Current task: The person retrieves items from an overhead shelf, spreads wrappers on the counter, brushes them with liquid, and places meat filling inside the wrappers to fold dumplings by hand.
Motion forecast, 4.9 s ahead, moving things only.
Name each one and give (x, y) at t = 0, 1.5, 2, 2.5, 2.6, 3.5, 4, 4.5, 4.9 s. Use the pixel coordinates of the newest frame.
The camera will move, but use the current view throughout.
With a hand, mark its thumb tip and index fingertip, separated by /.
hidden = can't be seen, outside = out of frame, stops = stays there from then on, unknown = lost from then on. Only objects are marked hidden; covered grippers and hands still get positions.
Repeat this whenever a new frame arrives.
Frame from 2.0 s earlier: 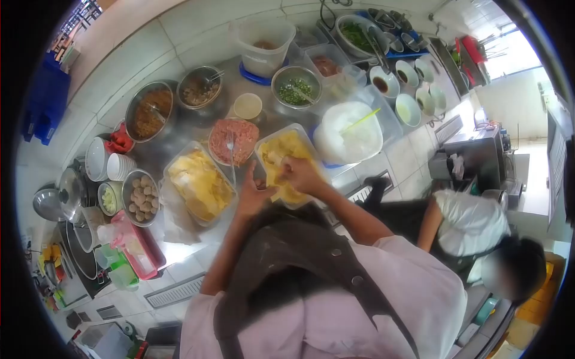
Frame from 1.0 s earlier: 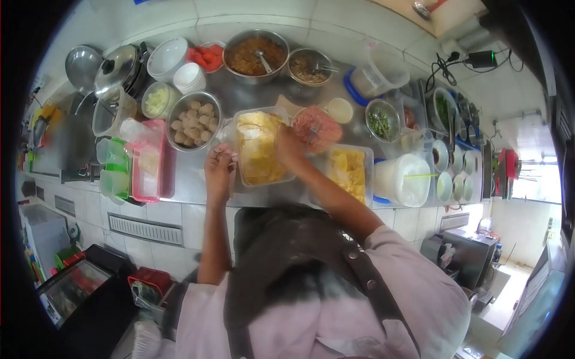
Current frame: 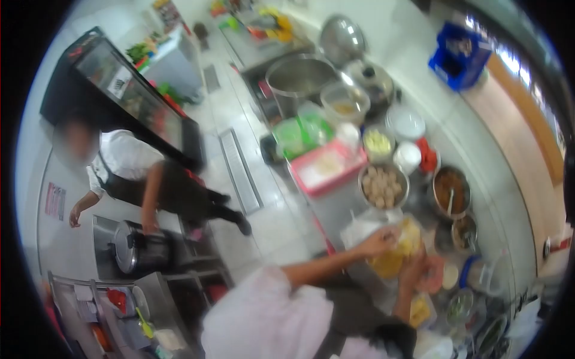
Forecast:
yellow dumpling wrapper: (407, 241) (253, 308) (211, 337) hidden hidden hidden hidden hidden hidden
left hand: (394, 239)/(398, 236) (246, 305)/(245, 293) (211, 336)/(205, 331) unknown
right hand: (407, 256)/(422, 240) (274, 320)/(260, 302) (162, 348)/(155, 346) (84, 284)/(84, 285) (58, 248)/(58, 250) unknown

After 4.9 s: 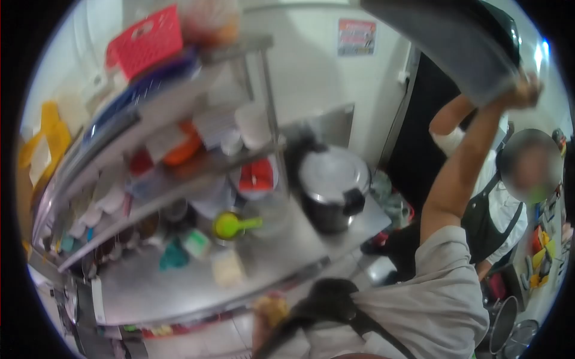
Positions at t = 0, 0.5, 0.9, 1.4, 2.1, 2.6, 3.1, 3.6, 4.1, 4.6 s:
clear plastic bin with black bags: (449, 45) (293, 248) (148, 344) (154, 338) outside outside outside outside outside hidden
yellow dumpling wrapper: hidden (260, 350) outside outside hidden hidden hidden hidden hidden hidden
right hand: (508, 54)/(510, 53) (376, 235)/(373, 224) (193, 310)/(197, 309) (188, 317)/(188, 311) outside unknown

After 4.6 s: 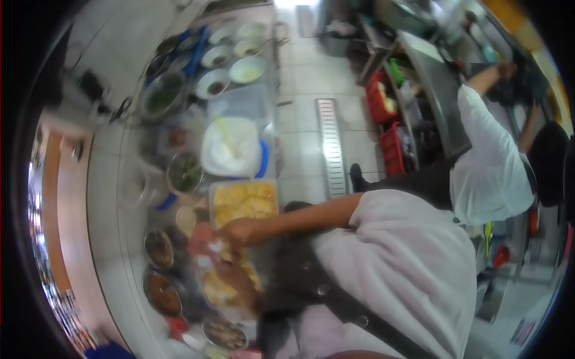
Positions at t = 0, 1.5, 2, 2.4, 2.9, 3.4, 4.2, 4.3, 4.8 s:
lime green plastic spoon: (226, 142) (226, 142) (226, 142) (222, 138) (224, 134) (239, 128) (241, 199) (247, 200) (241, 196)
yellow dumpling wrapper: hidden (236, 240) (247, 245) (236, 239) (224, 232) (218, 237) (230, 261) (230, 258) (230, 253)
left hand: (235, 255)/(213, 248) (244, 244)/(235, 238) (244, 237)/(247, 232) (233, 225)/(224, 218) (227, 225)/(221, 226) (223, 239)/(220, 239) (235, 263)/(229, 263) (234, 261)/(228, 261) (234, 256)/(228, 256)
right hand: (230, 251)/(216, 245) (226, 231)/(220, 234) (215, 123)/(213, 115) (221, 134)/(214, 121) (230, 127)/(220, 117) (244, 106)/(243, 97) (239, 196)/(226, 190) (245, 196)/(232, 190) (241, 191)/(226, 183)

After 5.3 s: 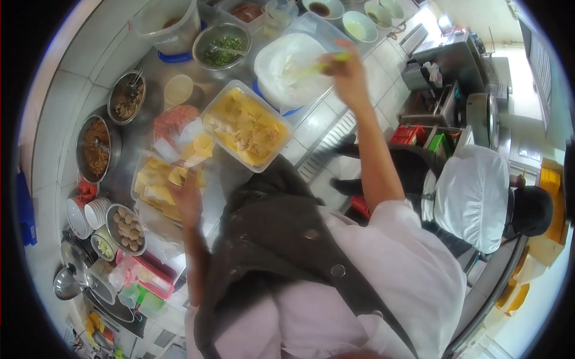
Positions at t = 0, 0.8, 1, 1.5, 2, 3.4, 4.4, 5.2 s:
lime green plastic spoon: (316, 66) (243, 124) (244, 109) (233, 108) (227, 111) (239, 94) (303, 65) (277, 125)
yellow dumpling wrapper: (190, 161) (194, 169) (194, 170) (196, 164) (194, 151) (184, 170) (202, 162) (202, 166)
left hand: (192, 168)/(187, 162) (196, 176)/(189, 170) (196, 177)/(190, 169) (198, 171)/(194, 166) (196, 156)/(192, 148) (187, 177)/(182, 172) (201, 169)/(198, 165) (202, 171)/(200, 167)
right hand: (333, 65)/(334, 47) (251, 123)/(242, 109) (243, 114)/(237, 99) (236, 110)/(228, 98) (238, 119)/(227, 104) (239, 94)/(234, 82) (316, 62)/(312, 49) (279, 128)/(273, 115)

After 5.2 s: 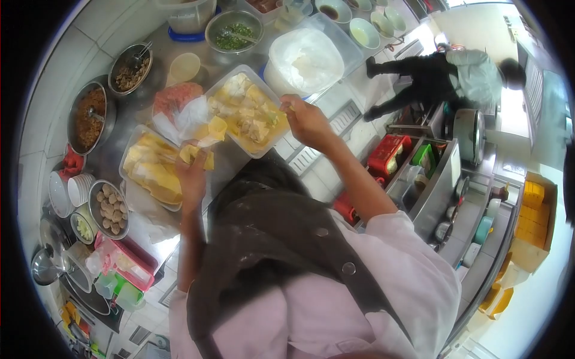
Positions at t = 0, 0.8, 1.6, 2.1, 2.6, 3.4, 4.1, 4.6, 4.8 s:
lime green plastic spoon: (279, 113) (323, 62) stops
yellow dumpling wrapper: (203, 144) (233, 116) (158, 207) (162, 181) (169, 189) (236, 117) (230, 114) hidden hidden
left hand: (203, 148)/(200, 144) (235, 131)/(231, 125) (162, 214)/(150, 190) (150, 191)/(146, 177) (155, 194)/(156, 180) (240, 147)/(224, 129) (246, 157)/(243, 142) (186, 205)/(180, 197) (172, 213)/(167, 206)
right hand: (287, 112)/(283, 99) (250, 105)/(246, 87) (166, 207)/(156, 201) (173, 176)/(164, 161) (179, 182)/(165, 168) (240, 115)/(232, 106) (231, 112)/(221, 105) (161, 178)/(155, 168) (159, 183)/(148, 176)

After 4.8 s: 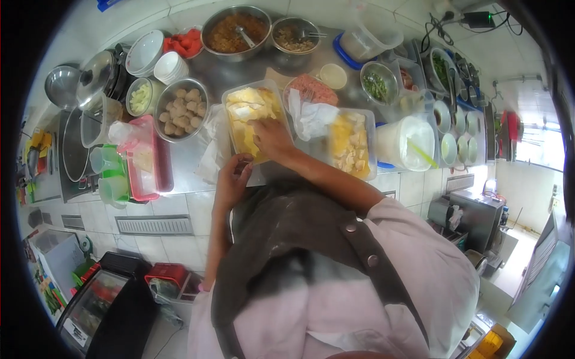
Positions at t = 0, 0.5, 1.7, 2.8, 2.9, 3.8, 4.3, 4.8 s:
yellow dumpling wrapper: (251, 135) (264, 142) (267, 149) (276, 142) (279, 141) (266, 138) (288, 127) (288, 123)
left hand: (250, 165)/(249, 157) (254, 144)/(260, 124) (255, 139)/(261, 127) (275, 156)/(273, 133) (275, 153)/(273, 126) (268, 142)/(271, 107) (279, 114)/(283, 104) (277, 105)/(277, 98)
right hand: (255, 135)/(252, 121) (268, 138)/(263, 124) (265, 151)/(260, 138) (284, 149)/(287, 138) (286, 143)/(288, 134) (272, 132)/(274, 117) (295, 116)/(298, 102) (295, 110)/(295, 99)

